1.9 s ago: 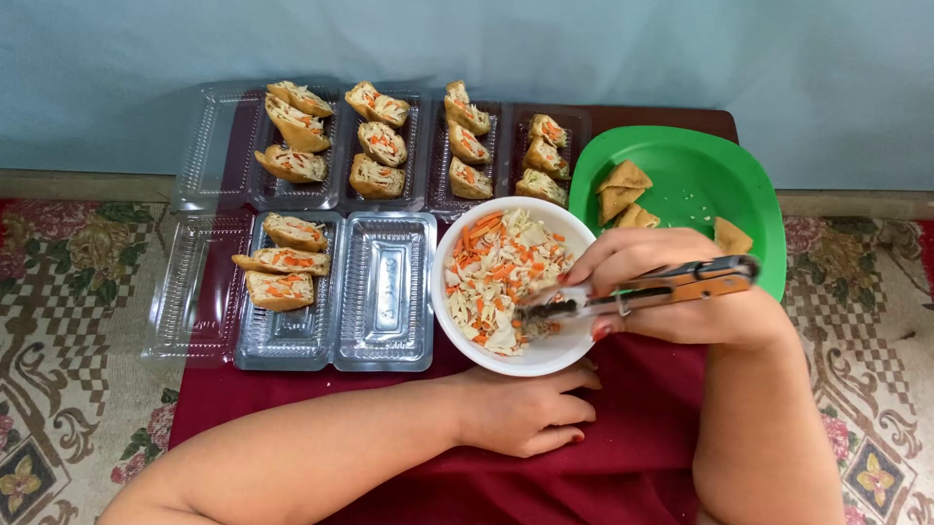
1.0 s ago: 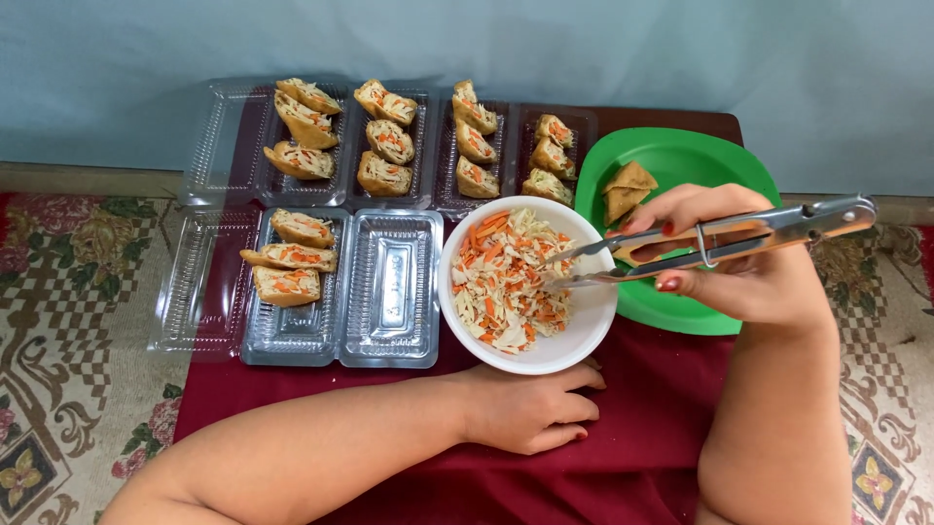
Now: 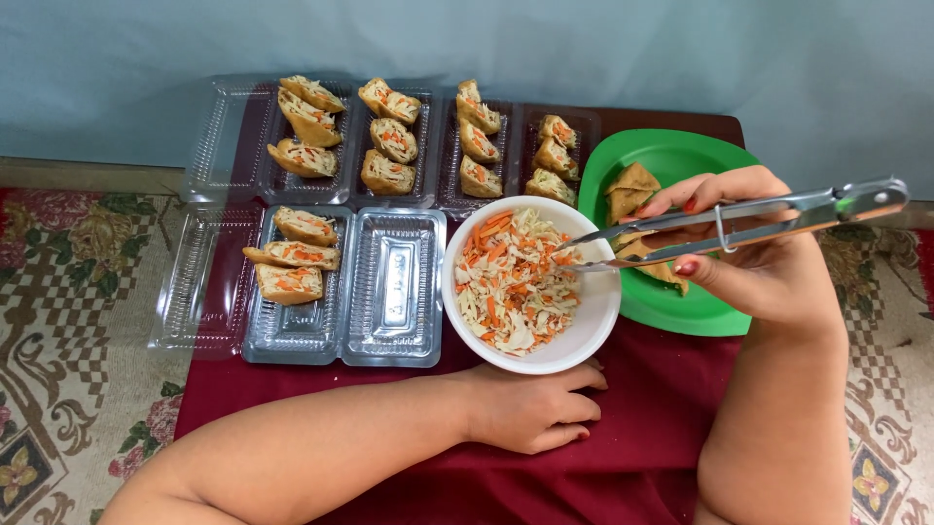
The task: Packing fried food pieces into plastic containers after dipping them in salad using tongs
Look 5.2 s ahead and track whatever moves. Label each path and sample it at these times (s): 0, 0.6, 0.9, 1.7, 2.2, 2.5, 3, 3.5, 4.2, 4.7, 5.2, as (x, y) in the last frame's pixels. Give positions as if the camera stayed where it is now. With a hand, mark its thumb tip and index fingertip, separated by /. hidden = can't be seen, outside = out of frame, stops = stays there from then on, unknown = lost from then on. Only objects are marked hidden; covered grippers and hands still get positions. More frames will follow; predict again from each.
metal tongs: (730, 227) (647, 229) (715, 240) (710, 260) (627, 228) (690, 232) (606, 288) (691, 230) (646, 236) (733, 202) (625, 201)
right hand: (678, 273)/(705, 206) (612, 277)/(623, 221) (665, 285)/(697, 223) (664, 305)/(685, 246) (598, 274)/(603, 221) (659, 278)/(680, 212) (577, 326)/(574, 289) (652, 266)/(676, 205) (595, 274)/(599, 225) (668, 245)/(685, 186) (591, 214)/(597, 191)

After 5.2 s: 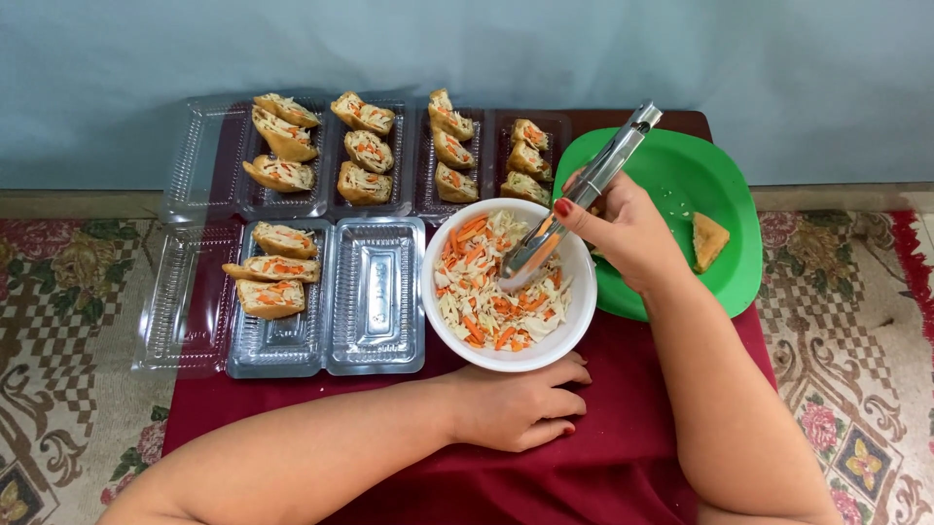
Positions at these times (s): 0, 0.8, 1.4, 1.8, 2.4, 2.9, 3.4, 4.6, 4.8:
metal tongs: (581, 197) (559, 215) (559, 215) (559, 215) (559, 215) (559, 215) (547, 224) (631, 304) (682, 227)
fried tofu triangle: (609, 220) (609, 220) (618, 213) (622, 196) (469, 223) (457, 215) (462, 216) (448, 203) (447, 210)
left hand: (565, 422)/(570, 415) (562, 425)/(567, 417) (574, 451)/(581, 442) (539, 318)/(561, 282) (463, 232)/(471, 185) (448, 218)/(462, 164) (448, 216)/(467, 172) (447, 217)/(460, 149) (448, 208)/(459, 156)
right hand: (565, 211)/(570, 190) (662, 226)/(636, 195) (661, 210)/(654, 176) (666, 188)/(671, 130) (578, 171)/(596, 153) (554, 170)/(547, 176) (528, 202)/(534, 180) (600, 272)/(596, 222) (644, 216)/(670, 153)

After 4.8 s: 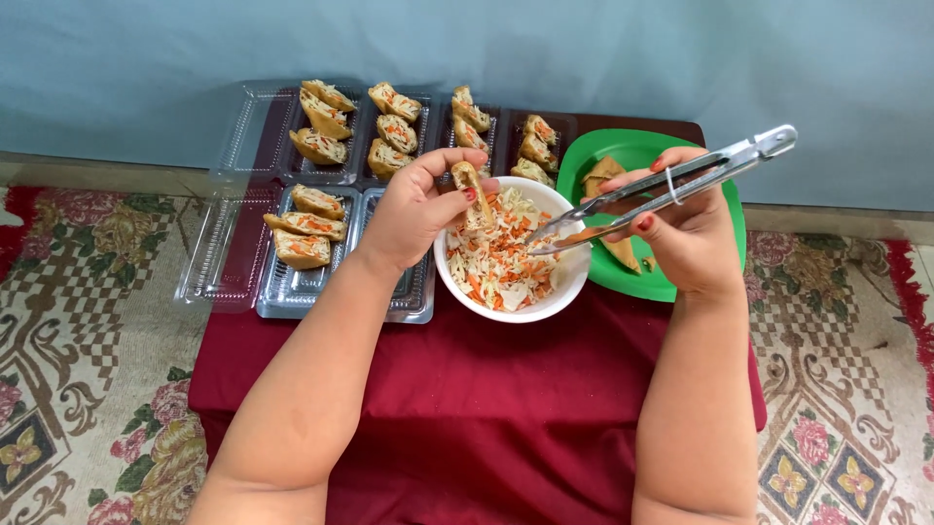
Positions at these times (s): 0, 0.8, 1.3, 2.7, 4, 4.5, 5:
metal tongs: (661, 190) (623, 211) (653, 195) (614, 252) (608, 262) (618, 263) (708, 222)
fried tofu triangle: (471, 188) (473, 163) (473, 170) (473, 186) (477, 185) (488, 178) (472, 170)
left hand: (470, 198)/(483, 155) (462, 182)/(472, 150) (471, 187)/(488, 146) (466, 169)/(466, 177) (470, 165)/(471, 179) (477, 173)/(484, 174) (457, 163)/(476, 151)
right hand: (642, 216)/(665, 163) (594, 242)/(614, 194) (610, 225)/(650, 174) (547, 251)/(603, 248) (537, 255)/(600, 250) (537, 251)/(601, 250) (640, 232)/(725, 201)

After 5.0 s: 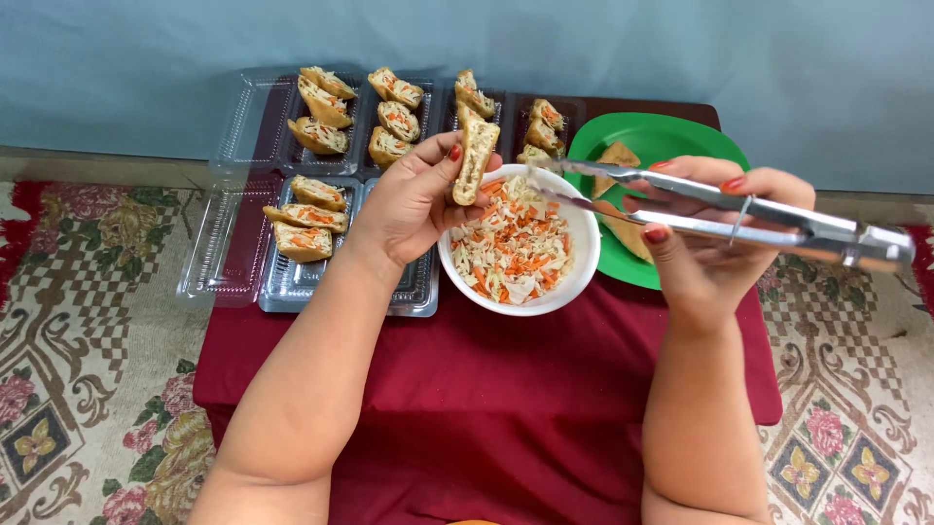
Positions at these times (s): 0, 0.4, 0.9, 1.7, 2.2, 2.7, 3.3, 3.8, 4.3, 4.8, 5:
metal tongs: (722, 216) (689, 194) (644, 218) (704, 196) (659, 212) (675, 226) (650, 233) (648, 231) (676, 223) (620, 210) (620, 210)
fried tofu triangle: (473, 159) (466, 160) (464, 172) (468, 176) (490, 182) (491, 186) (490, 187) (494, 186) (488, 189) stops
left hand: (457, 153)/(477, 139) (461, 156)/(476, 141) (464, 169)/(480, 154) (471, 179)/(477, 134) (487, 190)/(499, 159) (489, 186)/(496, 159) (493, 190)/(500, 160) (488, 191)/(496, 166) (486, 188)/(493, 161) (486, 180)/(499, 180) (485, 179)/(498, 181)
right hand: (648, 222)/(739, 189) (640, 232)/(683, 175) (611, 259)/(637, 195) (674, 208)/(730, 172) (603, 216)/(670, 188) (618, 235)/(683, 206) (587, 243)/(649, 217) (590, 241)/(646, 206) (610, 234)/(679, 206) (573, 234)/(600, 188) (579, 237)/(603, 191)

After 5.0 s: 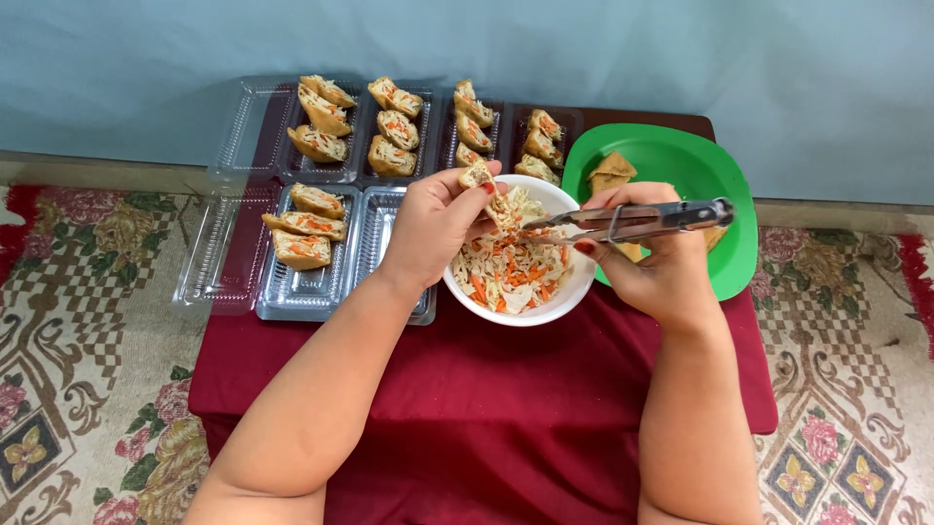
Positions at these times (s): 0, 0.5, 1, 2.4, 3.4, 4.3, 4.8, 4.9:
metal tongs: (625, 222) (671, 234) (666, 237) (667, 225) (668, 296) (655, 309) stops
fried tofu triangle: (489, 195) (489, 192) (491, 192) (491, 194) (483, 203) (483, 241) stops
left hand: (490, 189)/(502, 191) (487, 189)/(503, 192) (488, 189)/(505, 195) (493, 195)/(504, 196) (491, 205)/(492, 188) (494, 259)/(496, 226) stops
right hand: (583, 247)/(608, 203) (609, 252)/(684, 211) (609, 252)/(674, 216) (609, 245)/(680, 200) (631, 294)/(687, 291) (624, 307)/(670, 297) stops

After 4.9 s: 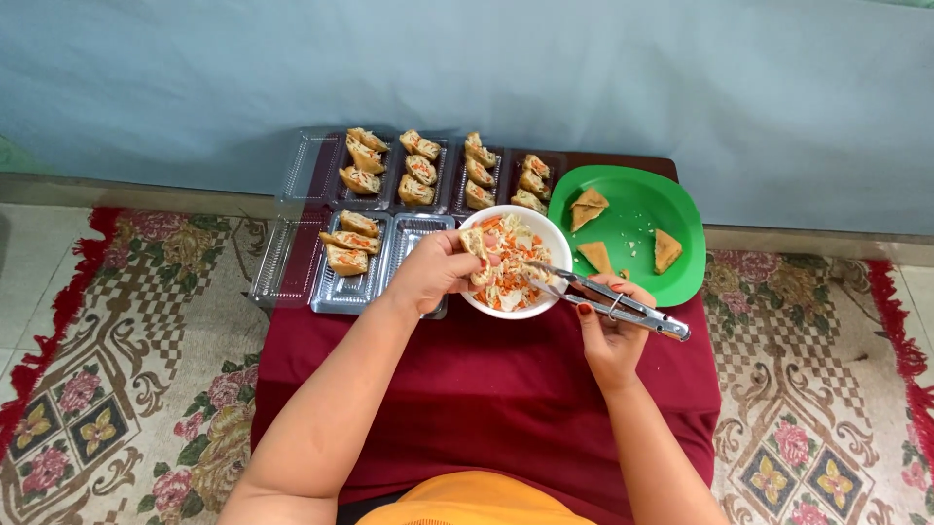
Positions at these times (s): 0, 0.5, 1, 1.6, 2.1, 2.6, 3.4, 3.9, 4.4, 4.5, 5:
metal tongs: (606, 299) (567, 286) (587, 282) (569, 278) (625, 273) (600, 280) (582, 255) (614, 267) (581, 275) (556, 277) (562, 296)
left hand: (479, 265)/(488, 243) (470, 264)/(483, 249) (460, 251)/(459, 232) (458, 258)/(445, 230) (479, 275)/(478, 231) (490, 281)/(481, 232) (484, 286)/(467, 235) stops
right hand: (581, 301)/(616, 291) (538, 294)/(569, 265) (550, 293)/(575, 268) (535, 276)/(564, 267) (591, 269)/(636, 261) (554, 277)/(607, 265) (545, 255)/(582, 241) (572, 276)/(609, 261) (545, 288)/(570, 260) (531, 284)/(546, 262) (538, 312)/(547, 285)

